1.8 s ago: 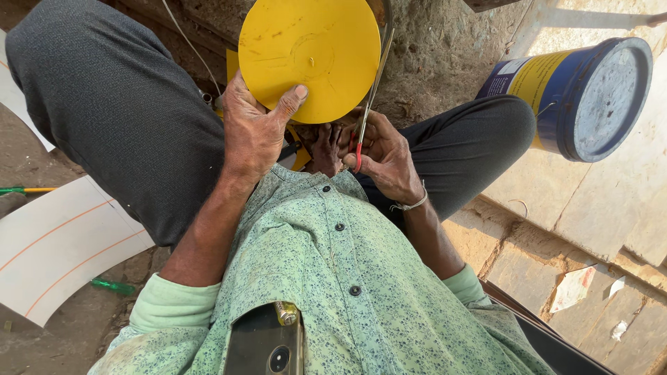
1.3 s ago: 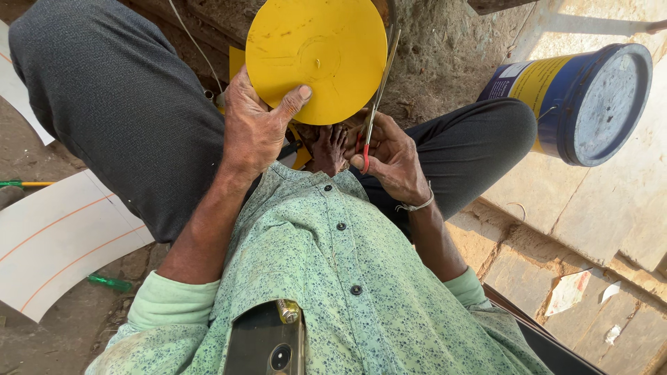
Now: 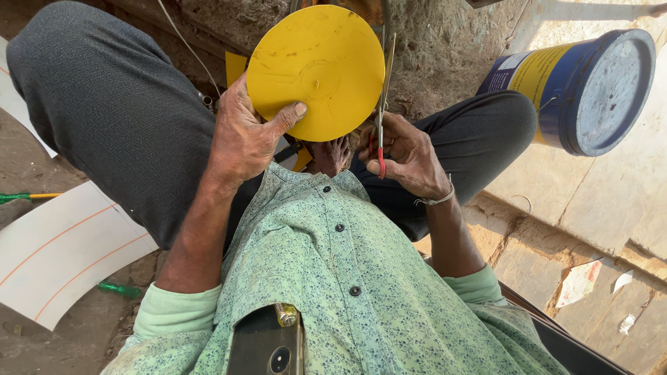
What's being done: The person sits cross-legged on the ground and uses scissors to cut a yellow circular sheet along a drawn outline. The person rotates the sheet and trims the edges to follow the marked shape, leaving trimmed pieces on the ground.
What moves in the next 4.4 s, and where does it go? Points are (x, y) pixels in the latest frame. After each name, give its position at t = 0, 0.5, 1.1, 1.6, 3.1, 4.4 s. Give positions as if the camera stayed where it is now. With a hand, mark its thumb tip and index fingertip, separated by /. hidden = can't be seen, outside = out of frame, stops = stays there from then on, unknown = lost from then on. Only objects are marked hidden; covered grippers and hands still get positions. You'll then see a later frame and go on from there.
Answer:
yellow circular sheet: (316, 74) (320, 82) (321, 89) (320, 93) (284, 44) (213, 11)
red-handled scissors: (381, 115) (387, 118) (388, 120) (389, 125) (347, 130) (312, 125)
left hand: (304, 108)/(294, 82) (305, 115)/(295, 84) (304, 119)/(298, 90) (302, 120)/(296, 90) (271, 69)/(266, 53) (265, 61)/(256, 39)
right hand: (369, 167)/(368, 117) (376, 170)/(371, 124) (379, 171)/(374, 125) (385, 174)/(377, 127) (340, 194)/(332, 132) (336, 194)/(302, 135)

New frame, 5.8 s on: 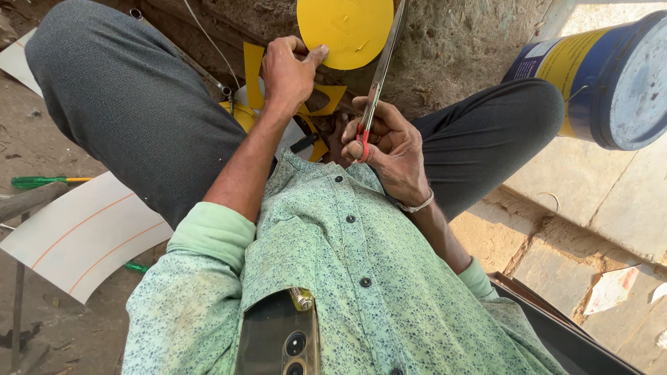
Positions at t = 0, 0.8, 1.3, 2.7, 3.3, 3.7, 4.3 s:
yellow circular sheet: (345, 21) (249, 27) (267, 3) (299, 18) (279, 51) (274, 46) (284, 61)
red-handled scissors: (375, 87) (387, 87) (315, 113) (323, 107) (315, 131) (317, 121) (324, 128)
left hand: (324, 49)/(314, 55) (222, 19)/(214, 17) (249, 45)/(235, 17) (297, 68)/(250, 17) (276, 76)/(269, 61) (271, 77)/(264, 63) (275, 81)/(278, 68)
right hand: (353, 146)/(357, 101) (357, 130)/(370, 92) (311, 160)/(318, 115) (314, 147)/(329, 96) (302, 175)/(310, 122) (305, 172)/(310, 120) (306, 180)/(309, 128)

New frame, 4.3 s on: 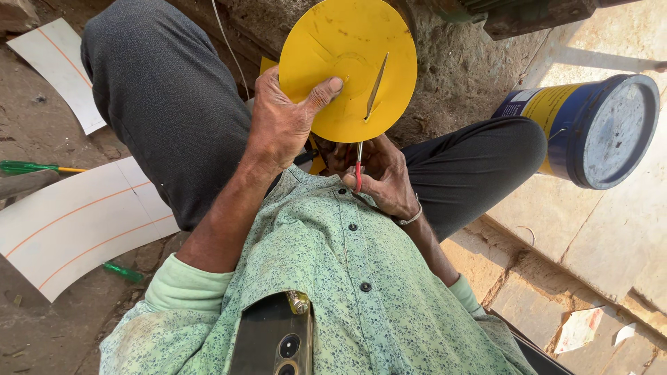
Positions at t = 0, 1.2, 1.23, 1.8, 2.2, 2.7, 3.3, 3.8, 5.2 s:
yellow circular sheet: (347, 71) (353, 79) (354, 79) (357, 78) (340, 59) (328, 58) (348, 84) (350, 87) (360, 104)
red-handled scissors: (363, 135) (368, 137) (368, 137) (371, 132) (358, 140) (369, 150) (372, 133) (370, 135) (381, 146)
left hand: (338, 87)/(338, 77) (342, 97)/(342, 85) (342, 98)/(342, 85) (344, 96)/(346, 83) (327, 79)/(327, 66) (319, 73)/(319, 63) (338, 99)/(338, 85) (339, 102)/(341, 91) (347, 117)/(351, 104)
right hand: (342, 181)/(346, 135) (348, 182)/(351, 146) (348, 182)/(351, 147) (348, 178)/(352, 146) (347, 192)/(347, 148) (370, 208)/(374, 135) (361, 192)/(374, 117) (359, 192)/(373, 119) (376, 204)/(382, 131)

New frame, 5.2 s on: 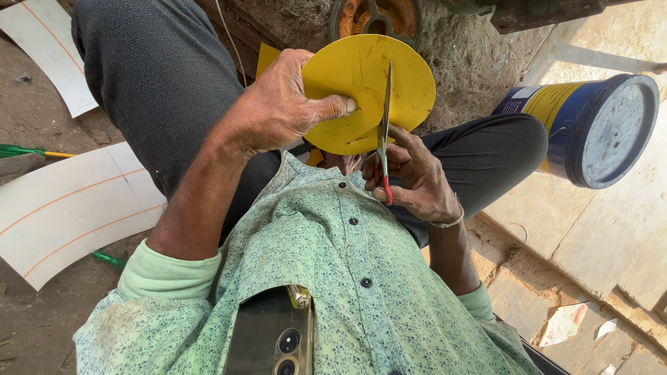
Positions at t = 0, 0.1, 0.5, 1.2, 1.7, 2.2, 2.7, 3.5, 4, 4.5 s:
yellow circular sheet: (367, 95) (366, 95) (362, 104) (370, 80) (370, 90) (371, 96) (364, 102) (363, 110) (362, 112) (343, 79)
red-handled scissors: (384, 140) (383, 140) (382, 145) (385, 132) (388, 138) (390, 143) (390, 148) (387, 152) (386, 155) (413, 169)
left hand: (353, 108)/(357, 95) (353, 110)/(356, 96) (349, 116)/(351, 103) (355, 96)/(358, 86) (358, 102)/(359, 93) (360, 109)/(363, 98) (357, 115)/(362, 93) (359, 125)/(358, 86) (359, 125)/(359, 86) (333, 92)/(332, 41)
right hand: (377, 198)/(385, 125) (379, 200)/(383, 127) (379, 203)/(380, 131) (369, 190)/(385, 116) (379, 198)/(388, 124) (384, 202)/(389, 127) (391, 205)/(387, 139) (393, 212)/(377, 152) (388, 209)/(377, 152) (424, 222)/(399, 162)

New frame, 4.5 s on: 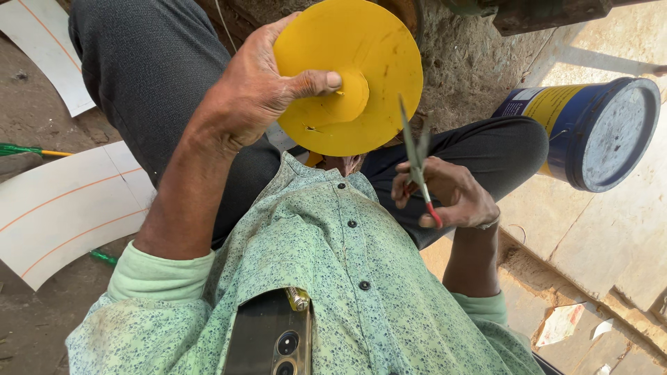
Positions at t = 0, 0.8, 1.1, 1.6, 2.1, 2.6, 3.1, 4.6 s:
yellow circular sheet: (348, 77) (363, 82) (375, 102) (387, 115) (386, 109) (394, 113) (387, 119) (391, 139)
red-handled scissors: (417, 169) (370, 168) (390, 120) (400, 107) (400, 101) (406, 100) (395, 102) hidden
left hand: (338, 90)/(337, 39) (349, 88)/(350, 40) (367, 102)/(365, 63) (371, 112)/(373, 81) (377, 112)/(378, 74) (385, 118)/(384, 81) (377, 97)/(376, 48) (384, 116)/(388, 69)
right hand: (427, 222)/(402, 162) (361, 185)/(367, 152) (366, 184)/(369, 150) (375, 190)/(382, 140) (378, 185)/(375, 152) (379, 172)/(394, 136) (371, 179)/(384, 134) unknown

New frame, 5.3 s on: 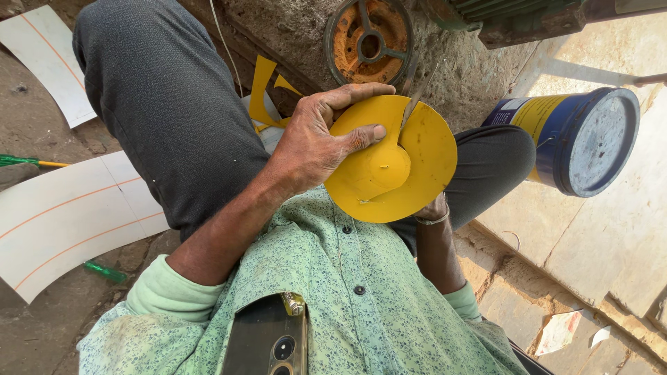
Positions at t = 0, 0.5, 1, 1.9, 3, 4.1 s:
yellow circular sheet: (390, 158) (394, 160) (400, 161) (416, 168) (471, 140) (426, 134)
left hand: (383, 136)/(388, 91) (384, 132)/(390, 94) (384, 131)/(392, 94) (383, 129)/(390, 101) (386, 133)/(389, 111) (439, 62)/(434, 45)

